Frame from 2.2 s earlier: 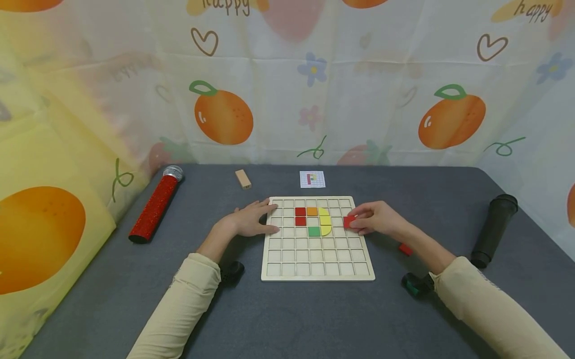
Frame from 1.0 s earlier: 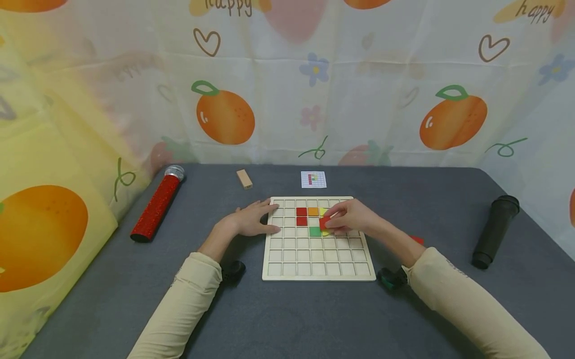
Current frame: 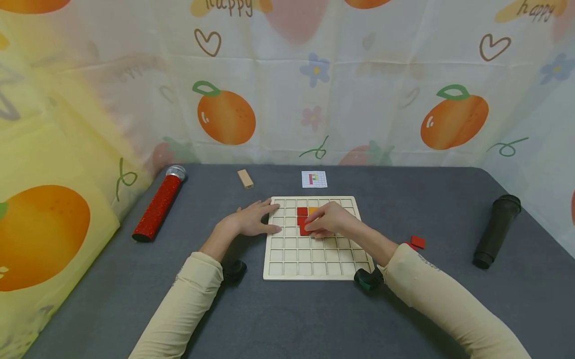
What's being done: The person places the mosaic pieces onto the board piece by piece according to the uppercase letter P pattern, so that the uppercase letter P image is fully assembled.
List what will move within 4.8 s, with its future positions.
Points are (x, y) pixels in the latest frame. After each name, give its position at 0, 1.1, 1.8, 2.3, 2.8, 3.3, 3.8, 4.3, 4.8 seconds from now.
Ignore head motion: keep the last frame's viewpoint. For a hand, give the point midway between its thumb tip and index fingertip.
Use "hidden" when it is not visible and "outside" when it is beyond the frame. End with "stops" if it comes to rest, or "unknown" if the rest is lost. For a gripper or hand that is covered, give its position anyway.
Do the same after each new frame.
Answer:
right hand: (300, 226) (320, 206) (360, 203) (384, 205) (400, 228) (403, 232) stops

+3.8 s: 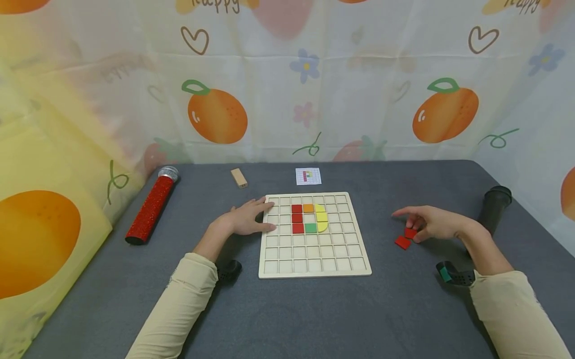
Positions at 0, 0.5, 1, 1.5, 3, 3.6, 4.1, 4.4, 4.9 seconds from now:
red square mosaic tile: (410, 232) (410, 231) (409, 225) (401, 216) (333, 227) (307, 236) (299, 238) stops
right hand: (395, 228) (395, 227) (398, 225) (392, 212) (326, 225) (301, 233) (293, 236) stops

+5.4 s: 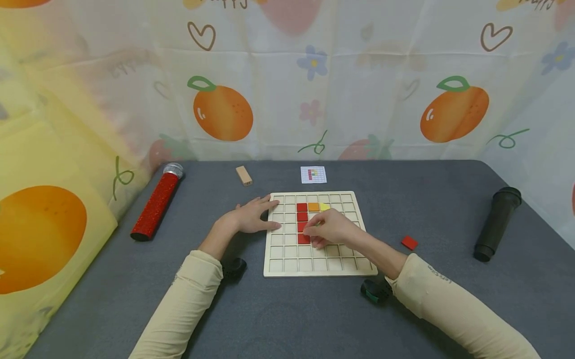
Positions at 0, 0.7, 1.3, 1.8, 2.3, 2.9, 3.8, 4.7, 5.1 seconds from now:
red square mosaic tile: (409, 242) (409, 242) (409, 242) (409, 242) (409, 242) (414, 243) (397, 229) (355, 238) (332, 241)
right hand: (298, 233) (322, 219) (352, 222) (374, 230) (392, 236) (399, 241) (387, 228) (348, 238) (326, 241)

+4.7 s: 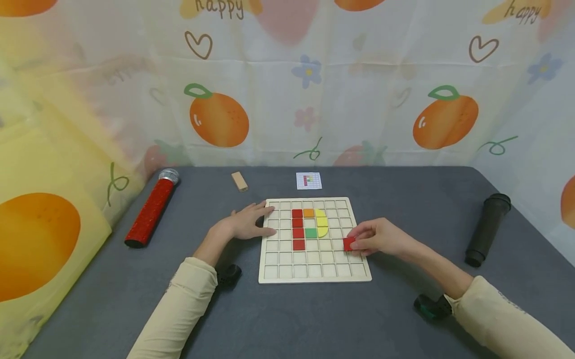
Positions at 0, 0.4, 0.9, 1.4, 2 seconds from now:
red square mosaic tile: (349, 243) (327, 247) (306, 253) (300, 255) (299, 255)
right hand: (343, 243) (321, 246) (301, 250) (295, 253) (294, 255)

